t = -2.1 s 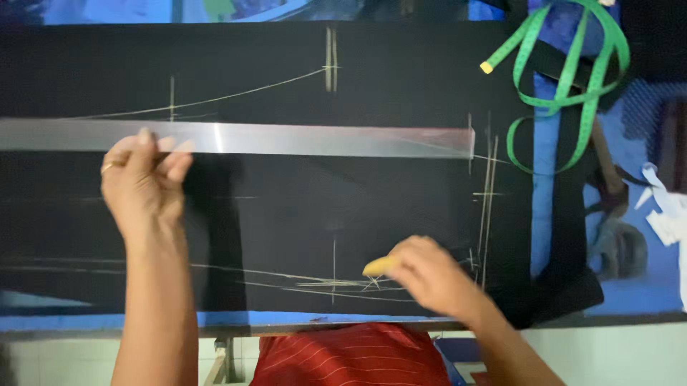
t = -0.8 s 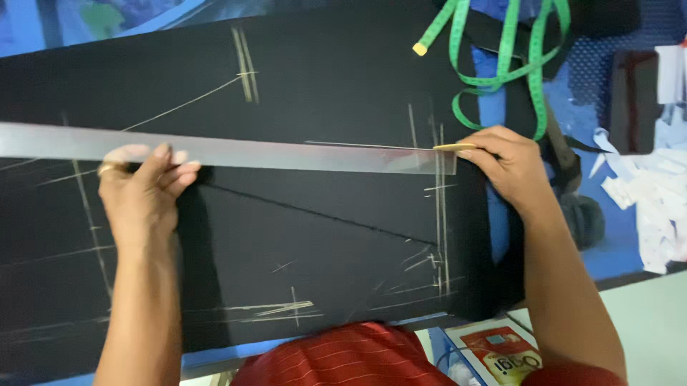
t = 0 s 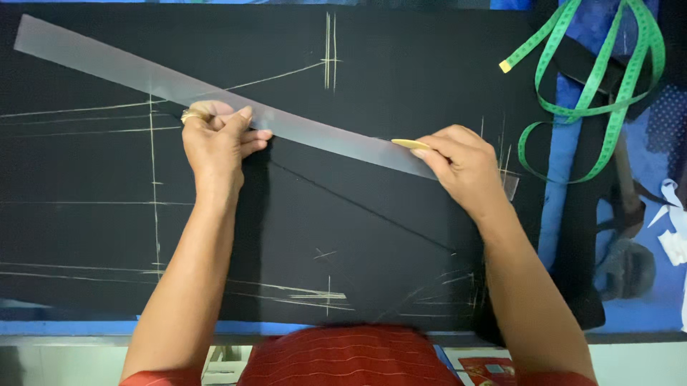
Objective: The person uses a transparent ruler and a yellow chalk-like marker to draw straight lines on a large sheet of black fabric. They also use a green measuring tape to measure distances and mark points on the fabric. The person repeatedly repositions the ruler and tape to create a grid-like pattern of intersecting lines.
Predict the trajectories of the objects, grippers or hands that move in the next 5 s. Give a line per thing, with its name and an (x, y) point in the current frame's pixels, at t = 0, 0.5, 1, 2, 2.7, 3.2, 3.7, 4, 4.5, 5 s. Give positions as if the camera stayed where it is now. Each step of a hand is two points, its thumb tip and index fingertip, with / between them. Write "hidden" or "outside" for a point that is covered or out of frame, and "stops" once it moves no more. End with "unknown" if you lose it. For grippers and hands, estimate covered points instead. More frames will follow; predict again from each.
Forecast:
long transparent ruler: (266, 120) (268, 111) (271, 87) (295, 48) (304, 27) (187, 58) (268, 138) (275, 137) (262, 133) (258, 125)
yellow tailor's chalk: (412, 144) (387, 138) (375, 131) (350, 104) (332, 52) (543, 106) (530, 142) (533, 140) (498, 140) (436, 137)
green measuring tape: (590, 88) (590, 88) (590, 88) (590, 88) (590, 88) (600, 89) (604, 98) stops
left hand: (244, 110)/(230, 110) (245, 99)/(233, 100) (249, 70)/(237, 72) (288, 28)/(270, 25) (303, 16)/(287, 6) (152, 36)/(141, 25) (255, 133)/(243, 140) (256, 132)/(237, 141) (253, 132)/(234, 134) (244, 120)/(228, 120)
right hand: (418, 146)/(414, 144) (394, 141)/(391, 141) (381, 136)/(377, 133) (352, 112)/(359, 123) (331, 59)/(340, 81) (536, 108)/(536, 104) (537, 149)/(539, 144) (539, 143)/(535, 139) (502, 144)/(501, 136) (437, 138)/(437, 134)

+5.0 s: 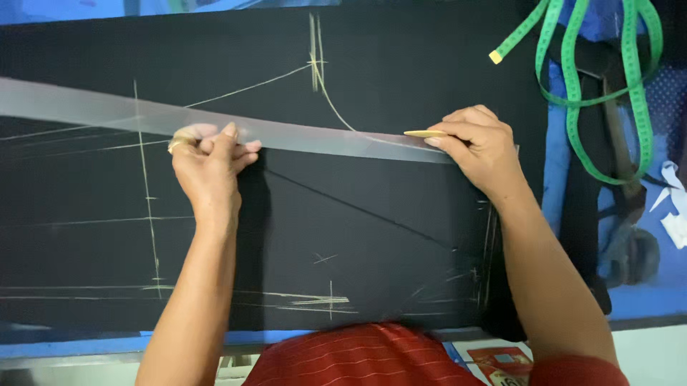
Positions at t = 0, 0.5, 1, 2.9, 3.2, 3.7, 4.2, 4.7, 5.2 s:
long transparent ruler: (245, 132) (254, 114) (261, 85) (146, 125) (298, 147) (446, 209) (548, 210) (491, 140) (559, 125)
yellow tailor's chalk: (426, 134) (382, 128) (366, 120) (552, 149) (612, 304) (484, 362) (582, 293) (576, 231) (624, 232)
large black fabric sheet: (274, 188) (274, 188) (274, 188) (274, 188) (274, 188) (274, 188) (274, 188) (274, 188) (259, 190)
left hand: (230, 128)/(215, 129) (229, 103)/(216, 104) (236, 63)/(225, 70) (9, 125)/(26, 97) (269, 117)/(256, 105) (455, 194)/(446, 194) (295, 270)/(287, 256) (320, 282)/(319, 269) (386, 232)/(351, 252)
right hand: (427, 135)/(427, 132) (387, 131)/(386, 128) (371, 127)/(370, 124) (550, 155)/(550, 150) (609, 311)/(601, 284) (479, 371)/(477, 360) (578, 300)/(575, 297) (574, 238)/(566, 233) (619, 239)/(613, 230)

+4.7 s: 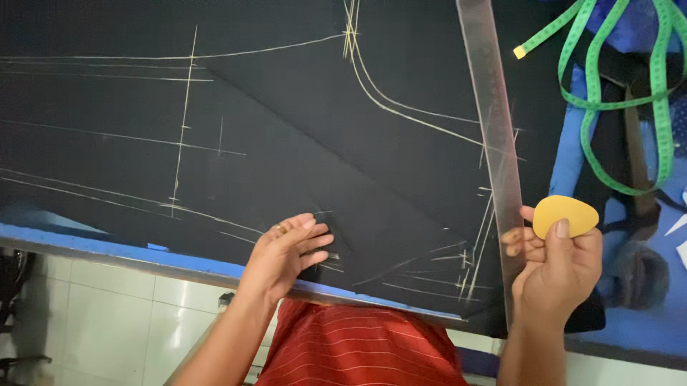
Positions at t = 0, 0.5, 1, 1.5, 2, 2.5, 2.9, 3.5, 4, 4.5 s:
long transparent ruler: (494, 118) (567, 116) (565, 112) (504, 116) (219, 151) (188, 182) (328, 194) (340, 203) stops
yellow tailor's chalk: (565, 217) (620, 232) (612, 237) (571, 240) (343, 241) (414, 38) (408, 9) (405, 19) stops
large black fabric sheet: (268, 150) (274, 143) (279, 143) (246, 146) (290, 172) stops
left hand: (309, 225)/(311, 219) (381, 198)/(344, 208) (412, 169)/(394, 169) (367, 178)/(359, 149) (179, 120)/(177, 102) (190, 200)/(161, 175) (329, 201)/(314, 175) (343, 204)/(328, 181) stops
right hand: (561, 222)/(556, 221) (613, 238)/(609, 230) (607, 241)/(602, 231) (566, 248)/(560, 237) (344, 252)/(344, 248) (410, 45)/(414, 47) (408, 11)/(410, 19) (405, 22)/(407, 26) stops

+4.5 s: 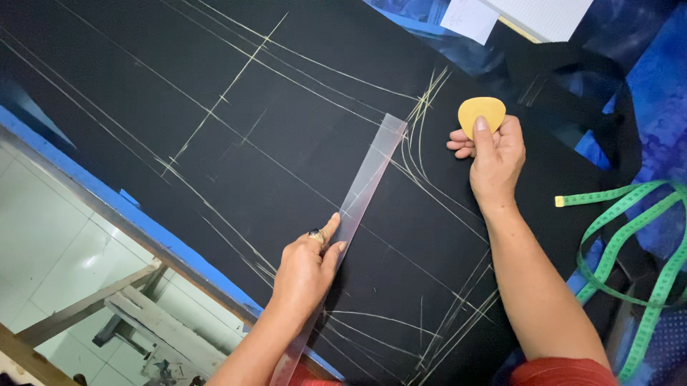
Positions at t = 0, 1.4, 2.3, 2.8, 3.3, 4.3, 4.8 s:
long transparent ruler: (337, 244) (346, 207) (239, 209) (166, 154) (175, 157) (185, 138) (185, 131)
yellow tailor's chalk: (481, 116) (437, 66) (487, 132) (303, 132) (300, 120) (296, 22) (288, 21)
left hand: (340, 247)/(337, 218) (351, 206)/(346, 176) (251, 196)/(249, 164) (169, 156)/(178, 126) (175, 161)/(184, 136) (187, 139)/(197, 115) (179, 131)/(187, 103)
right hand: (484, 117)/(480, 122) (441, 73)/(441, 70) (488, 140)/(493, 138) (306, 139)/(310, 139) (301, 124)/(304, 126) (300, 29)/(302, 27) (296, 30)/(297, 26)

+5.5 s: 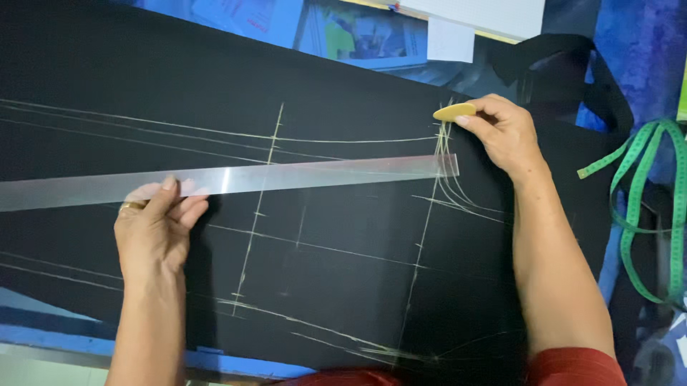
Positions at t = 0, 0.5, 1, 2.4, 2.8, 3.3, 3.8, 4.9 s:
long transparent ruler: (188, 183) (188, 160) (179, 149) (83, 134) (33, 118) outside outside outside
yellow tailor's chalk: (454, 112) (449, 115) (421, 119) (297, 126) (297, 127) (248, 118) (130, 105) (2, 85)
left hand: (173, 181)/(161, 186) (177, 162)/(155, 168) (164, 149)/(140, 156) (70, 132)/(42, 137) (8, 107)/outside outside outside outside
right hand: (460, 118)/(460, 114) (455, 119)/(453, 114) (428, 122)/(423, 118) (304, 132)/(303, 125) (302, 129)/(300, 122) (251, 123)/(254, 118) (132, 109)/(136, 104) (1, 91)/(10, 87)

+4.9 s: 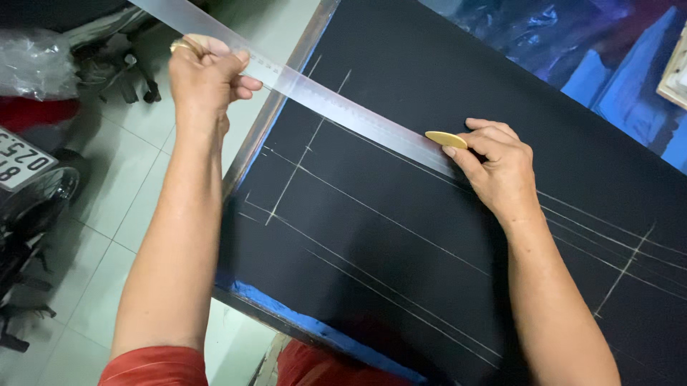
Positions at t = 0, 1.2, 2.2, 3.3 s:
long transparent ruler: (258, 70) (218, 181) (658, 369) outside
yellow tailor's chalk: (447, 139) (576, 327) outside outside
left hand: (245, 55)/(224, 52) (166, 165)/(163, 167) (619, 351)/(634, 326) outside
right hand: (447, 146)/(450, 141) (558, 335)/(565, 318) outside outside

